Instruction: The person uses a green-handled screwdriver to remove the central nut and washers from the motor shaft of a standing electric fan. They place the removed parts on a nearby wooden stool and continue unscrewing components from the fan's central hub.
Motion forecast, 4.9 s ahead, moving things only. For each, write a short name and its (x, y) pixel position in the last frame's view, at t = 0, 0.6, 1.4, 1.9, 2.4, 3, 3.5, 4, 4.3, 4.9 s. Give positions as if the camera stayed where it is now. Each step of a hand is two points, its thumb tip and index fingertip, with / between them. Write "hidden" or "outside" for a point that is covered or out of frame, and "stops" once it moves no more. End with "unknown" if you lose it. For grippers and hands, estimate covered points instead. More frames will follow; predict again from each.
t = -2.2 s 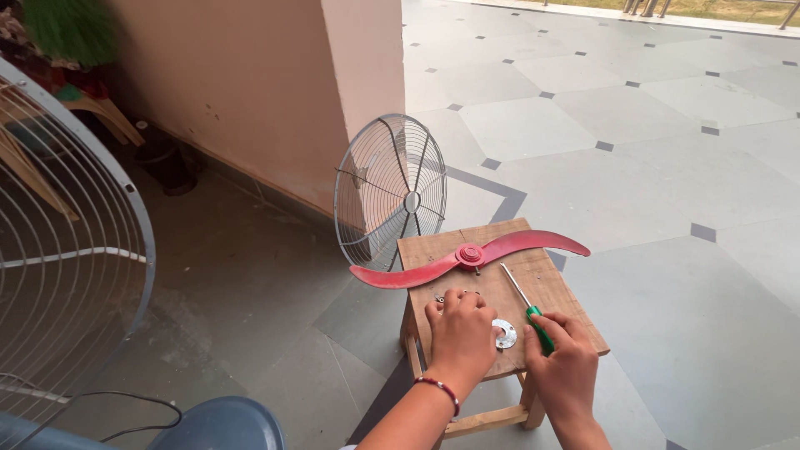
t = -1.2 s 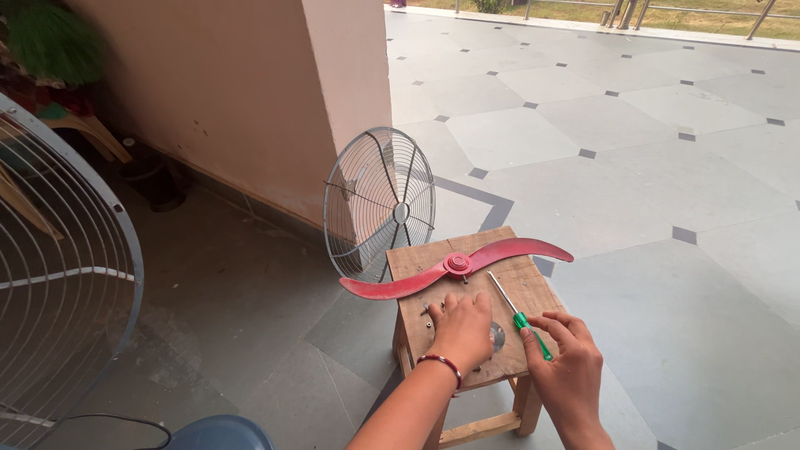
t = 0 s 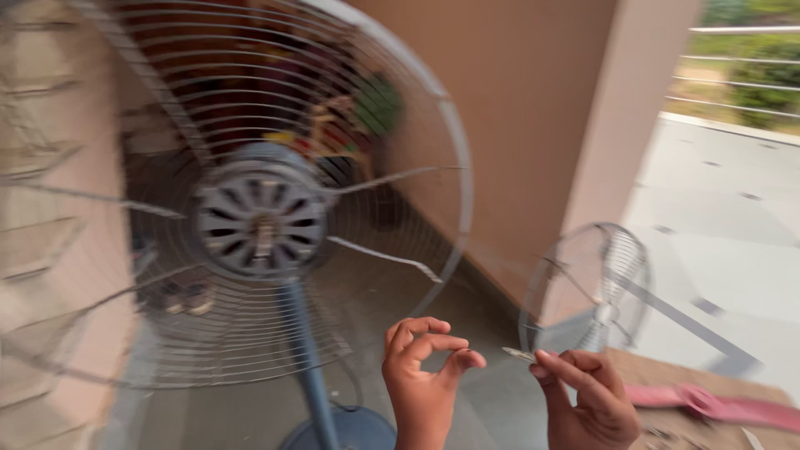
round metal cover plate: (520, 355) (375, 344) (331, 318) (302, 272) (289, 257) (260, 269) (248, 235) (251, 234) (241, 229) (237, 229)
left hand: (480, 351)/(463, 343) (325, 360)/(292, 330) (278, 364)/(221, 326) (180, 329)/(210, 318) (223, 266)/(223, 263) (235, 271)/(236, 267) (224, 245)/(220, 228) (245, 254)/(235, 227) (238, 246)/(230, 222) (225, 246)/(226, 222)
right hand: (533, 368)/(547, 353) (387, 355)/(393, 334) (347, 318)/(350, 308) (320, 272)/(321, 262) (309, 253)/(311, 241) (283, 271)/(288, 258) (274, 254)/(285, 242) (274, 247)/(286, 238) (267, 233)/(276, 224) (259, 231)/(271, 224)

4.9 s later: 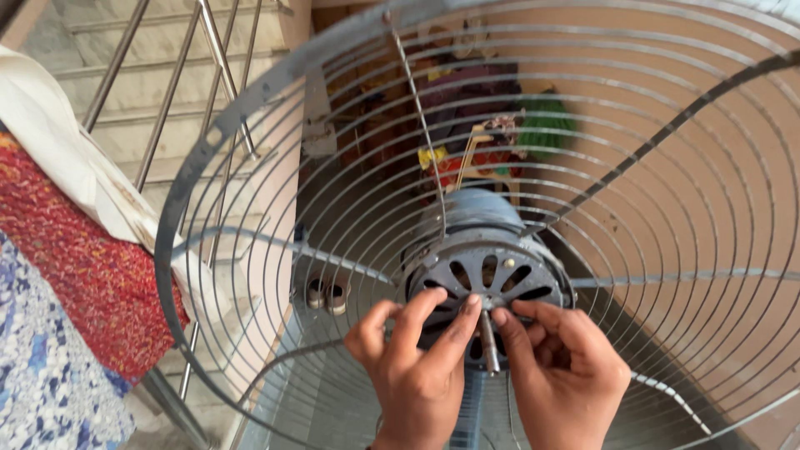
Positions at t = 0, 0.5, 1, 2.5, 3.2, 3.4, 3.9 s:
left hand: (461, 325)/(476, 301) (463, 322)/(489, 301) (475, 328)/(474, 301) (481, 320)/(472, 291) (490, 320)/(472, 296) stops
right hand: (504, 312)/(522, 308) (506, 318)/(525, 306) (508, 316)/(524, 302) (508, 310)/(518, 295) (527, 327)/(539, 309) (530, 337)/(542, 312) (539, 340)/(546, 320)

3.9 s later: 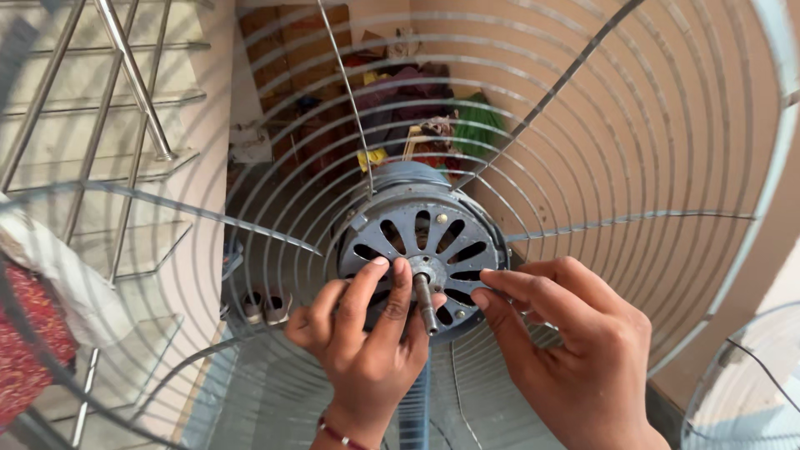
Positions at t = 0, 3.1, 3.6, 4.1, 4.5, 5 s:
left hand: (433, 291)/(405, 263) (587, 431)/(529, 364) outside outside outside outside

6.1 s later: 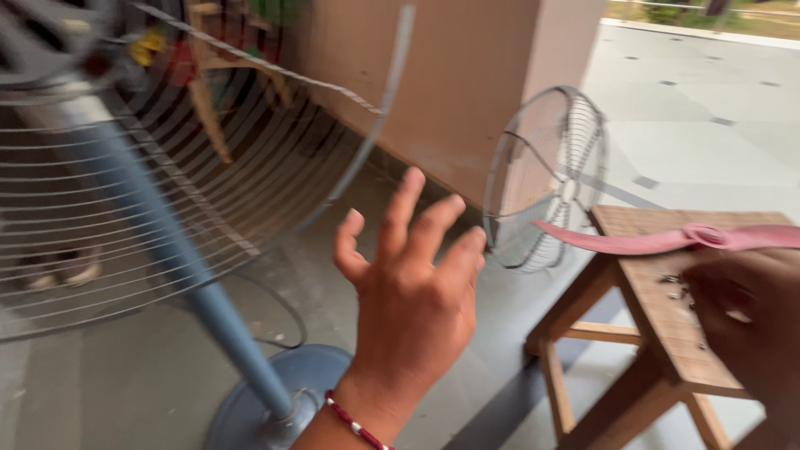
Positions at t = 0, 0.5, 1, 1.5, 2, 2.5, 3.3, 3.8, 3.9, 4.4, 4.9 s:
small metal screw: (576, 298) (168, 149) (58, 13) outside outside outside outside outside outside outside outside
left hand: (471, 261)/(480, 242) outside outside outside outside outside outside outside outside outside outside
right hand: (696, 303)/(683, 284) (175, 150)/(184, 136) (78, 22)/(83, 2) outside outside outside outside outside outside outside (218, 177)/(240, 161)

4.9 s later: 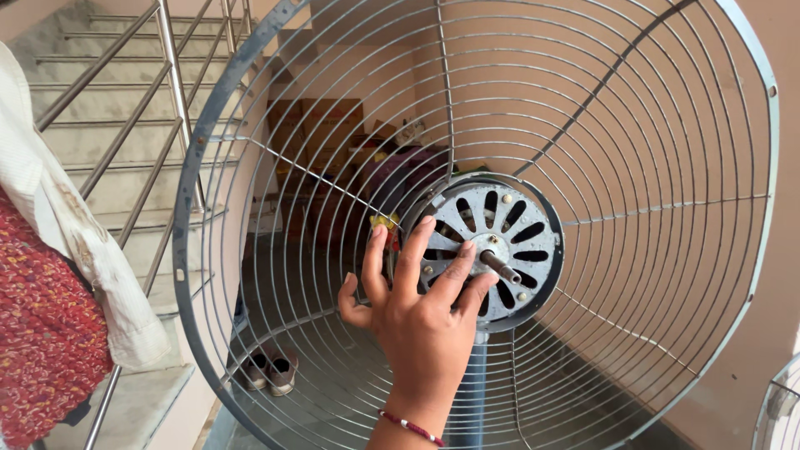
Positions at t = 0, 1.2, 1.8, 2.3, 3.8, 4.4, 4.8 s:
right hand: (553, 375)/(576, 368) (508, 244)/(527, 242) (502, 242)/(521, 236) (499, 244)/(519, 227) (494, 249)/(490, 231) (486, 244)/(508, 243) (501, 243)/(534, 261)

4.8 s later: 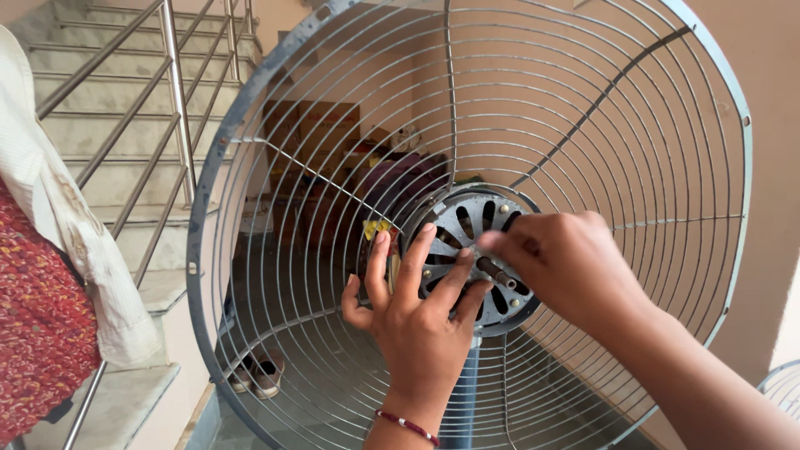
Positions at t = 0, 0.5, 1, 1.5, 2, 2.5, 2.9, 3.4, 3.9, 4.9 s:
right hand: (495, 248)/(525, 266) (500, 267)/(491, 247) (509, 278)/(496, 249) (496, 257)/(498, 242) (491, 269)/(473, 226) (493, 269)/(493, 228) (495, 269)/(485, 224) (489, 264)/(489, 200) (497, 261)/(480, 213) (508, 259)/(508, 194)

